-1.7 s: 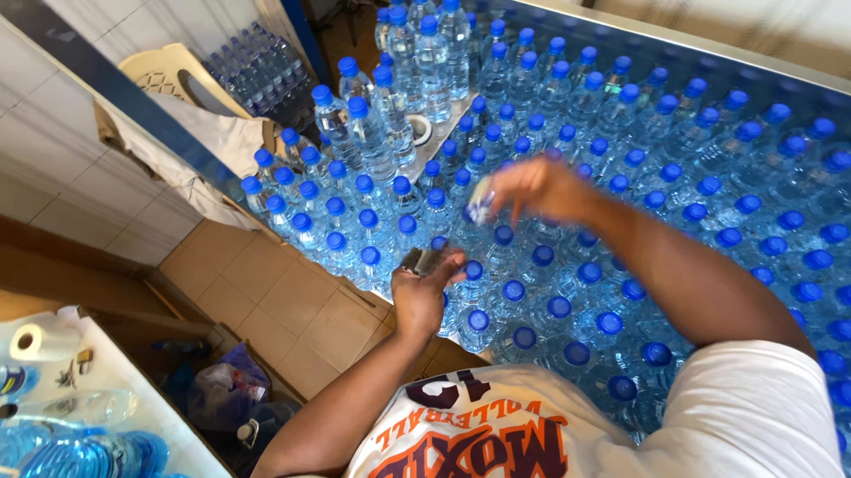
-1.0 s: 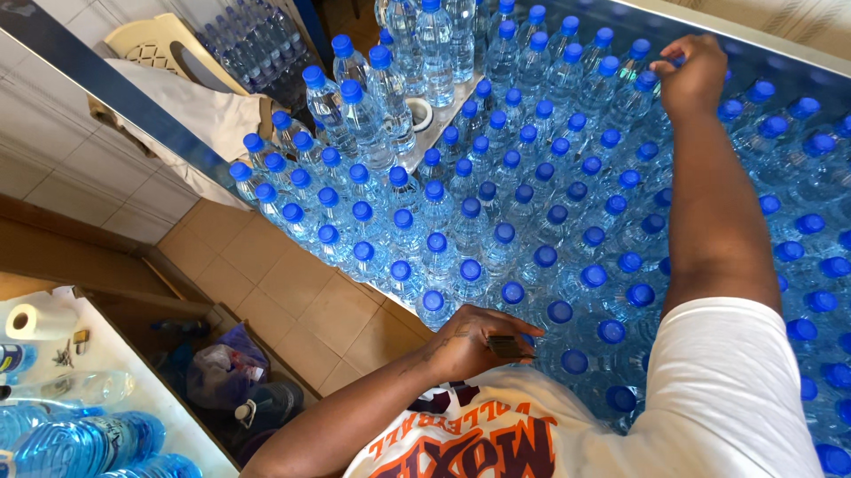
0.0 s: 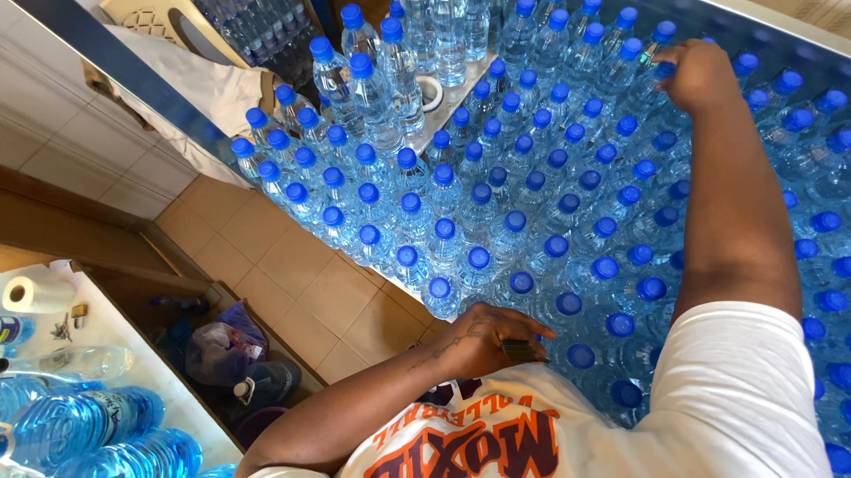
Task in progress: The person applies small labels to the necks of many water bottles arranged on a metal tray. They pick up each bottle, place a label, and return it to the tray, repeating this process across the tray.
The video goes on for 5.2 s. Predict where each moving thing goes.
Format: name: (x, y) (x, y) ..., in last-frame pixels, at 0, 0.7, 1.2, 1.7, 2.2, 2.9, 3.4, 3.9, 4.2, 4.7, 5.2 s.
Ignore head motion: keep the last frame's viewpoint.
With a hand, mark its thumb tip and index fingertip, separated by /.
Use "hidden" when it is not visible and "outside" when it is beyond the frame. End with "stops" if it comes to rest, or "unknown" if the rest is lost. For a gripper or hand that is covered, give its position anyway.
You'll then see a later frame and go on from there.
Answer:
stack of clear plastic labels: (521, 349) (488, 301) (388, 230) (299, 238) (335, 244) (279, 216) (295, 214) (299, 209) (302, 208) (286, 202) (324, 224)
clear plastic neck label: hidden hidden hidden hidden hidden (316, 218) (315, 225) (321, 220) (321, 210) (308, 212) (418, 127)
left hand: (528, 360)/(539, 350) (521, 323)/(521, 322) (415, 259)/(425, 246) (314, 281)/(353, 260) (339, 263)/(338, 261) (298, 245)/(317, 206) (320, 229)/(317, 221) (326, 222)/(322, 222) (334, 227)/(326, 225) (312, 212)/(301, 217) (338, 235)/(333, 236)
right hand: (657, 83)/(652, 53) (667, 87)/(678, 36) (415, 269)/(433, 250) (341, 257)/(349, 242) (288, 249)/(297, 225) (337, 215)/(340, 209) (306, 233)/(309, 223) (319, 228)/(323, 223) (321, 227)/(327, 219) (304, 233)/(305, 226) (440, 145)/(421, 127)

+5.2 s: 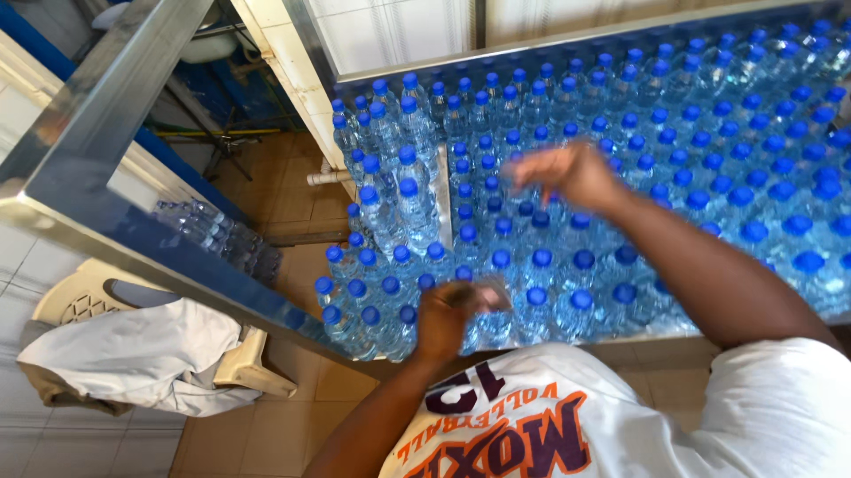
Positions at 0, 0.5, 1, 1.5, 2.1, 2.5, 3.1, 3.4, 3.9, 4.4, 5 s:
stack of clear plastic labels: (476, 293) (547, 312) (536, 285) (456, 242) (433, 256) (437, 253) (459, 261) (450, 267) (445, 271) (447, 275) (455, 279)
clear plastic neck label: hidden hidden hidden hidden hidden (462, 230) (536, 80) (533, 86) (528, 87) hidden hidden
left hand: (494, 293)/(492, 297) (555, 317)/(552, 316) (556, 290)/(553, 284) (474, 237)/(478, 234) (460, 237)/(455, 244) (461, 237)/(457, 244) (474, 254)/(472, 252) (463, 261)/(461, 260) (460, 264)/(456, 262) (461, 267)/(461, 267) (472, 271)/(470, 274)
right hand: (531, 175)/(512, 171) (555, 72)/(546, 73) (552, 64)/(542, 57) (549, 52)/(544, 25) (462, 237)/(462, 229) (466, 220)/(458, 214) (542, 75)/(536, 74) (541, 77)/(531, 85) (526, 77)/(525, 77) (556, 90)/(523, 70) (514, 78)/(534, 55)

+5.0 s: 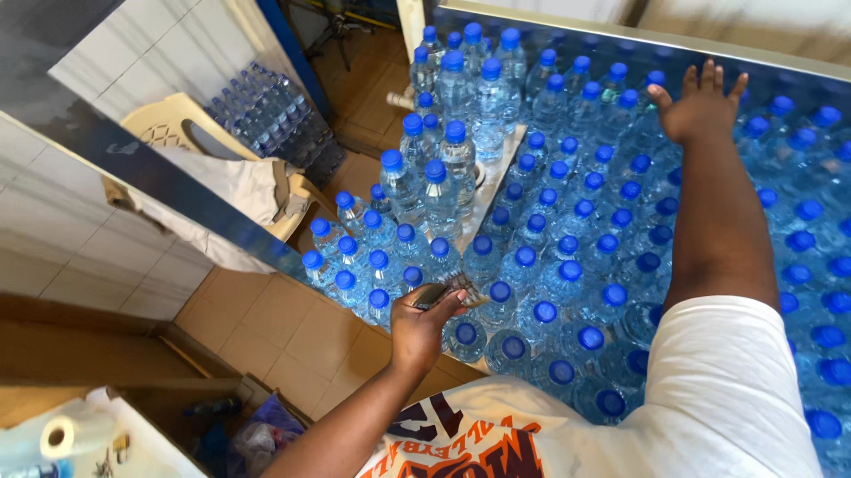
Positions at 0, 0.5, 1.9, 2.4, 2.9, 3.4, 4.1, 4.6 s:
stack of clear plastic labels: (443, 292) (421, 274) (416, 271) (459, 335) (458, 328) (426, 287) (420, 286) (394, 262)
clear plastic neck label: hidden hidden (554, 115) (663, 87) hidden hidden hidden hidden
left hand: (463, 294)/(461, 294) (436, 273)/(432, 265) (434, 273)/(437, 285) (475, 350)/(473, 347) (477, 344)/(476, 338) (446, 295)/(446, 296) (440, 291)/(437, 293) (415, 267)/(418, 265)
right hand: (648, 84)/(694, 62) (578, 76)/(581, 75) (581, 124)/(563, 106) (667, 83)/(668, 75) (673, 81)/(667, 81) (665, 93)/(661, 59) (654, 85)/(652, 66) unknown

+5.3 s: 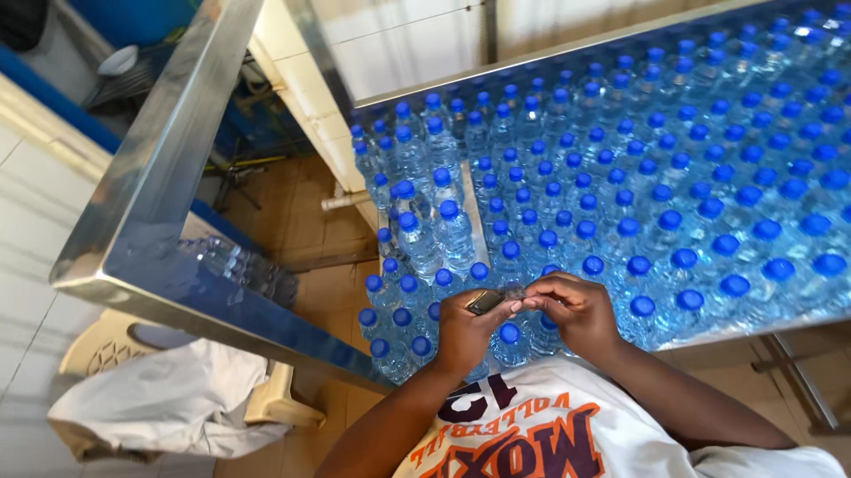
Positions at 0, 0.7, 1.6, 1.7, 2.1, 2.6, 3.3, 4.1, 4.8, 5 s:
stack of clear plastic labels: (488, 300) (437, 322) (519, 317) (527, 319) (515, 313) (520, 311) (428, 287) (430, 284) (497, 301) (483, 299)
clear plastic neck label: hidden (472, 314) (540, 133) (538, 113) (527, 99) (524, 101) hidden hidden hidden hidden
clear plastic neck label: hidden hidden hidden hidden hidden hidden hidden (460, 271) (505, 105) (493, 112)
left hand: (522, 302)/(511, 303) (472, 319)/(467, 327) (539, 323)/(536, 325) (547, 325)/(536, 338) (536, 317)/(512, 334) (541, 314)/(513, 333) (452, 270)/(445, 273) (454, 270)/(450, 275) (521, 300)/(518, 302) (508, 295)/(505, 296)
right hand: (525, 298)/(525, 296) (487, 316)/(490, 303) (549, 132)/(543, 128) (542, 113)/(538, 107) (522, 95)/(520, 93) (520, 107)/(517, 90) (461, 184)/(455, 171) (470, 256)/(463, 258) (508, 99)/(501, 100) (492, 105)/(486, 102)

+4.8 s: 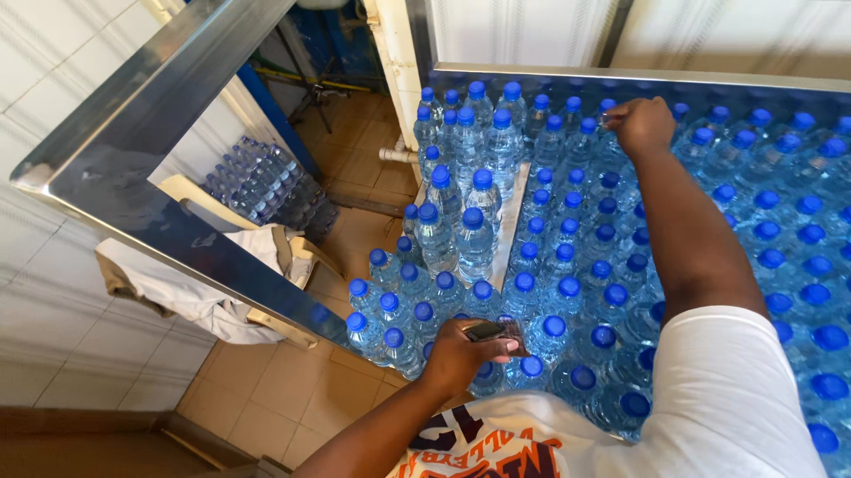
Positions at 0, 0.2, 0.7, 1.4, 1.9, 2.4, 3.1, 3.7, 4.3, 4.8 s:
stack of clear plastic labels: (491, 332) (478, 323) (482, 323) (415, 289) (427, 288) (432, 287) (494, 352) (489, 338) (420, 280) (435, 283)
clear plastic neck label: (605, 121) (589, 122) (583, 121) hidden hidden hidden hidden hidden hidden hidden
clear plastic neck label: hidden hidden hidden hidden (455, 278) (454, 288) (548, 119) (540, 112) hidden hidden
clear plastic neck label: hidden hidden hidden hidden hidden hidden hidden hidden (451, 273) (467, 265)
left hand: (514, 343)/(512, 342) (504, 331)/(502, 329) (504, 329)/(494, 335) (442, 286)/(435, 280) (464, 290)/(455, 291) (459, 290)/(456, 291) (515, 369)/(487, 372) (507, 346)/(504, 348) (456, 276)/(448, 273) (460, 283)/(461, 276)
right hand: (610, 115)/(602, 114) (592, 115)/(586, 109) (581, 126)/(573, 117) (489, 194)/(490, 188) (467, 285)/(461, 274) (485, 287)/(461, 280) (551, 115)/(549, 112) (543, 121)/(540, 99) (454, 268)/(449, 265) (497, 254)/(470, 252)

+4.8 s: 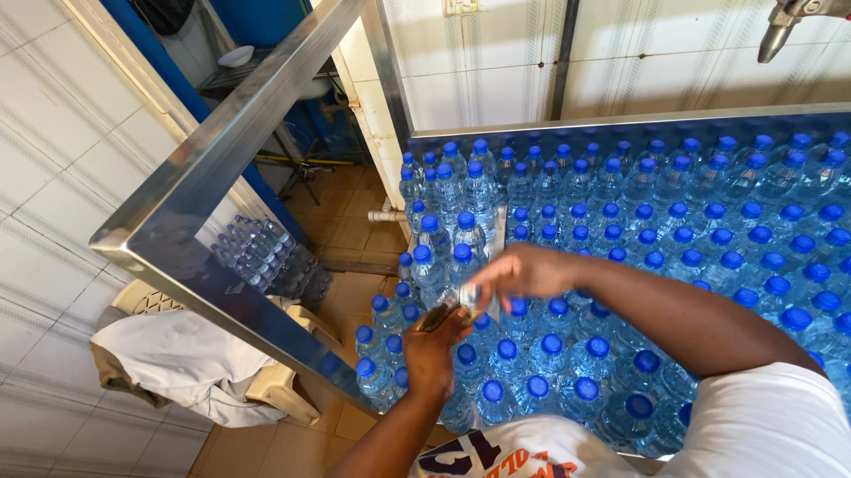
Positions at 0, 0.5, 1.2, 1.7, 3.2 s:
stack of clear plastic labels: (439, 316) (518, 382) (526, 381) (413, 401) (243, 245)
clear plastic neck label: (467, 295) (564, 157) hidden hidden hidden
left hand: (462, 313)/(462, 307) (543, 390)/(537, 388) (552, 388)/(548, 385) (447, 429)/(447, 421) (248, 262)/(247, 258)
right hand: (492, 282)/(468, 283) (572, 148)/(564, 150) (561, 141)/(566, 122) (467, 331)/(455, 295) (248, 259)/(251, 257)

